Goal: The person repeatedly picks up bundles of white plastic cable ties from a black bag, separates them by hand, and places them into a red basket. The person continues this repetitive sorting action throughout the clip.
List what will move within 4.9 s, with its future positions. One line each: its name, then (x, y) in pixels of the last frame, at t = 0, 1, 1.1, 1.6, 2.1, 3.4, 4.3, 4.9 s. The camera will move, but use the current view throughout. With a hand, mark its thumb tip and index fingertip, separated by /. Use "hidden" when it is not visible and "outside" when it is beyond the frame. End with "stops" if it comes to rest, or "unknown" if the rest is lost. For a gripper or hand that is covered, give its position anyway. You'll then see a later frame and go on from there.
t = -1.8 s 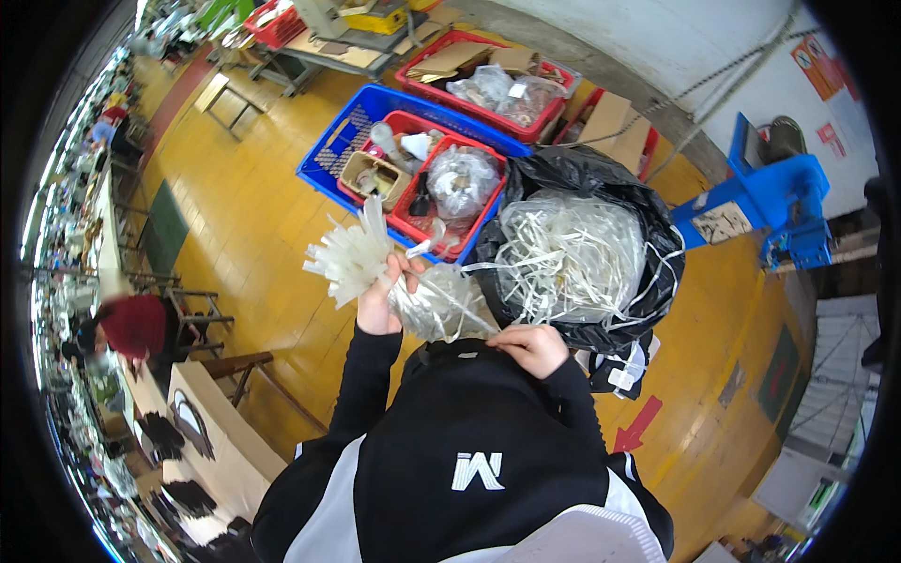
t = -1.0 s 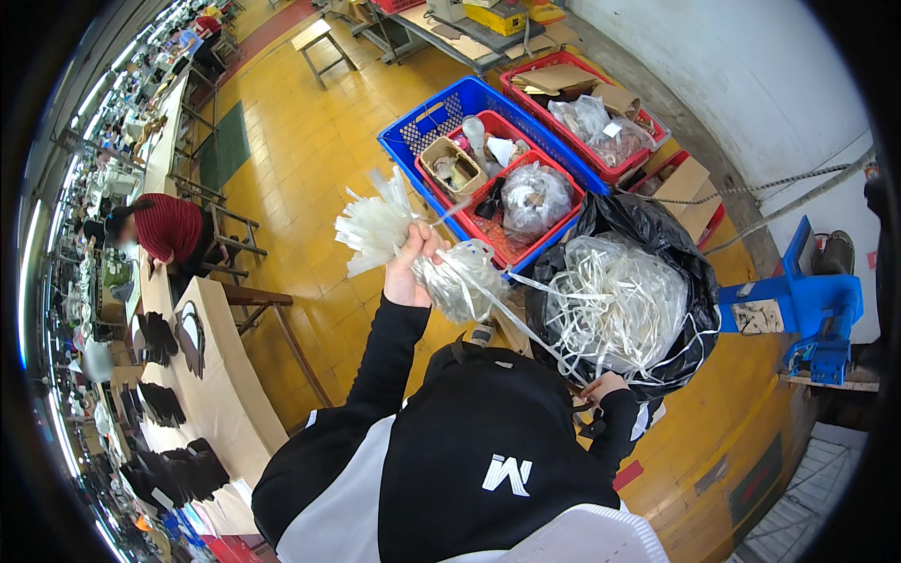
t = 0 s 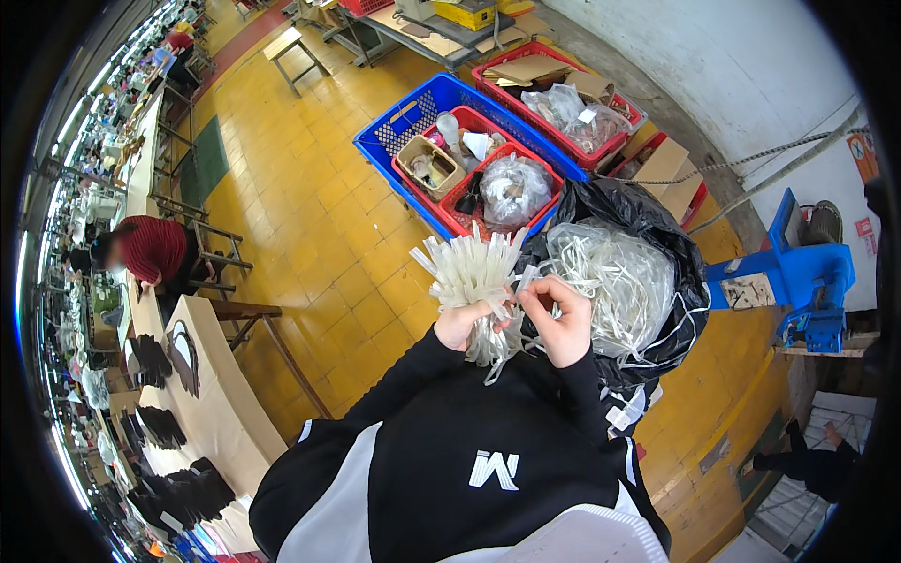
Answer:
bundle of translucent white plastic strips: (476, 289) (488, 281) (490, 282) (493, 289) (492, 288) (251, 327) (445, 279) (461, 276)
left hand: (498, 292)/(508, 296) (503, 299)/(513, 287) (505, 300)/(515, 290) (507, 315)/(519, 297) (509, 314)/(518, 290) (138, 371)/(142, 357) (445, 291)/(459, 281) (468, 263)/(475, 256)
right hand: (527, 297)/(530, 299) (522, 299)/(531, 281) (525, 298)/(529, 284) (549, 293)/(552, 284) (547, 291)/(557, 285) (487, 326)/(491, 295) (556, 302)/(556, 302) (520, 338)/(523, 338)

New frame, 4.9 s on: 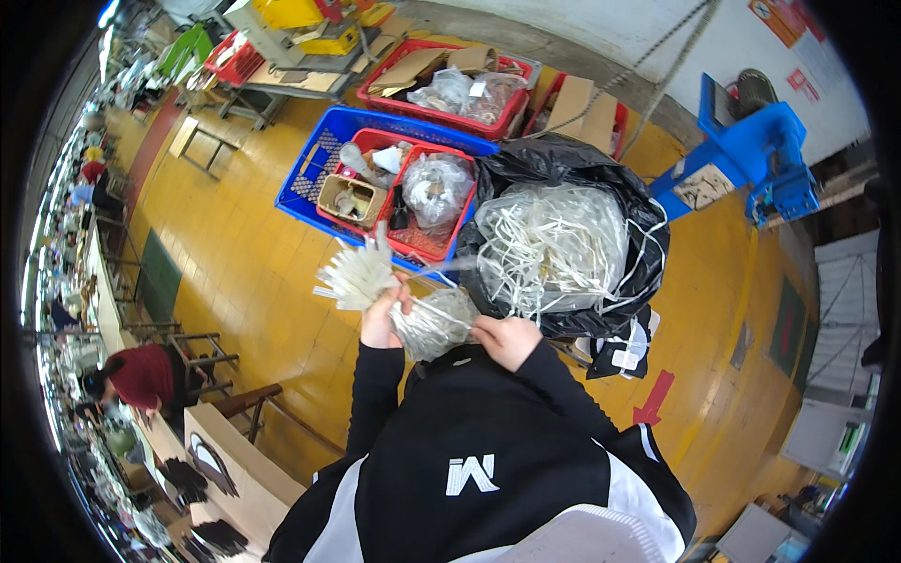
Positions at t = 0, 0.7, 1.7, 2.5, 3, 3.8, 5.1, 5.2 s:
bundle of translucent white plastic strips: (394, 298) (328, 305) (285, 351) (424, 294) (397, 285) (407, 290) (342, 303) (324, 301)
single white plastic strip: hidden hidden hidden hidden hidden (456, 271) (452, 315) (460, 292)
left hand: (394, 284)/(400, 274) (307, 289)/(318, 282) (195, 370)/(205, 366) (439, 312)/(445, 294) (416, 282)/(434, 273) (416, 279)/(435, 268) (302, 279)/(309, 279) (276, 284)/(283, 281)
right hand: (477, 332)/(481, 330) (537, 322)/(542, 323) (547, 282)/(548, 271) (484, 283)/(483, 244) (447, 329)/(434, 290) (481, 298)/(513, 228) (523, 320)/(511, 320) (558, 282)/(549, 280)

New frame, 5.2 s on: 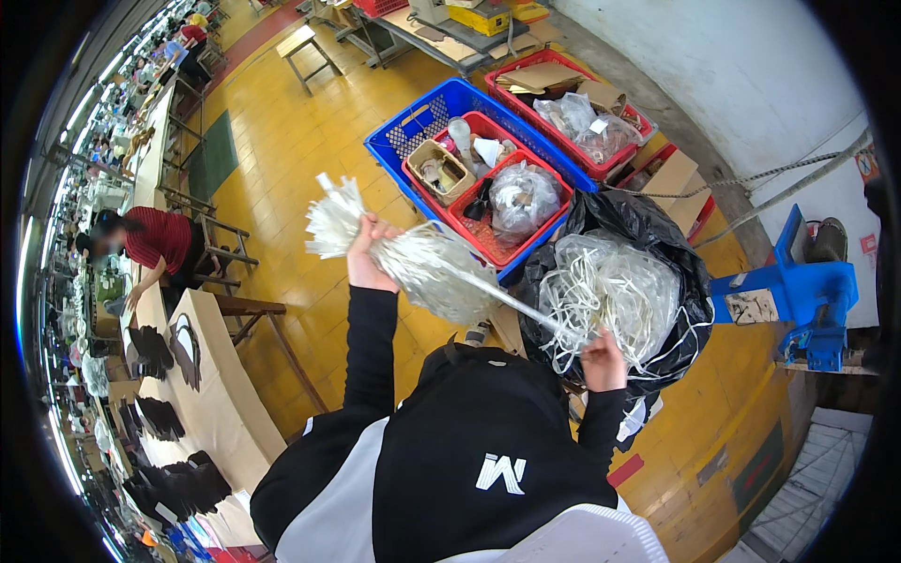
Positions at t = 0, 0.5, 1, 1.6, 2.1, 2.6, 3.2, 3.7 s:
bundle of translucent white plastic strips: (401, 256) (365, 264) (319, 292) (454, 277) (460, 284) (306, 274) (377, 282) (393, 271)
single white plastic strip: (518, 304) (478, 301) hidden hidden hidden hidden hidden hidden
left hand: (362, 218)/(370, 219) (301, 227)/(306, 228) (234, 268)/(244, 279) (465, 276)/(475, 275) (469, 290)/(471, 272) (129, 333)/(131, 324) (374, 283)/(384, 260) (318, 237)/(322, 227)
right hand: (608, 335)/(601, 330) (448, 383)/(424, 374) (608, 343)/(622, 323) (550, 324)/(551, 321) (535, 327)/(542, 313) (568, 332)/(578, 328) (546, 319)/(546, 321) (548, 332)/(549, 330)

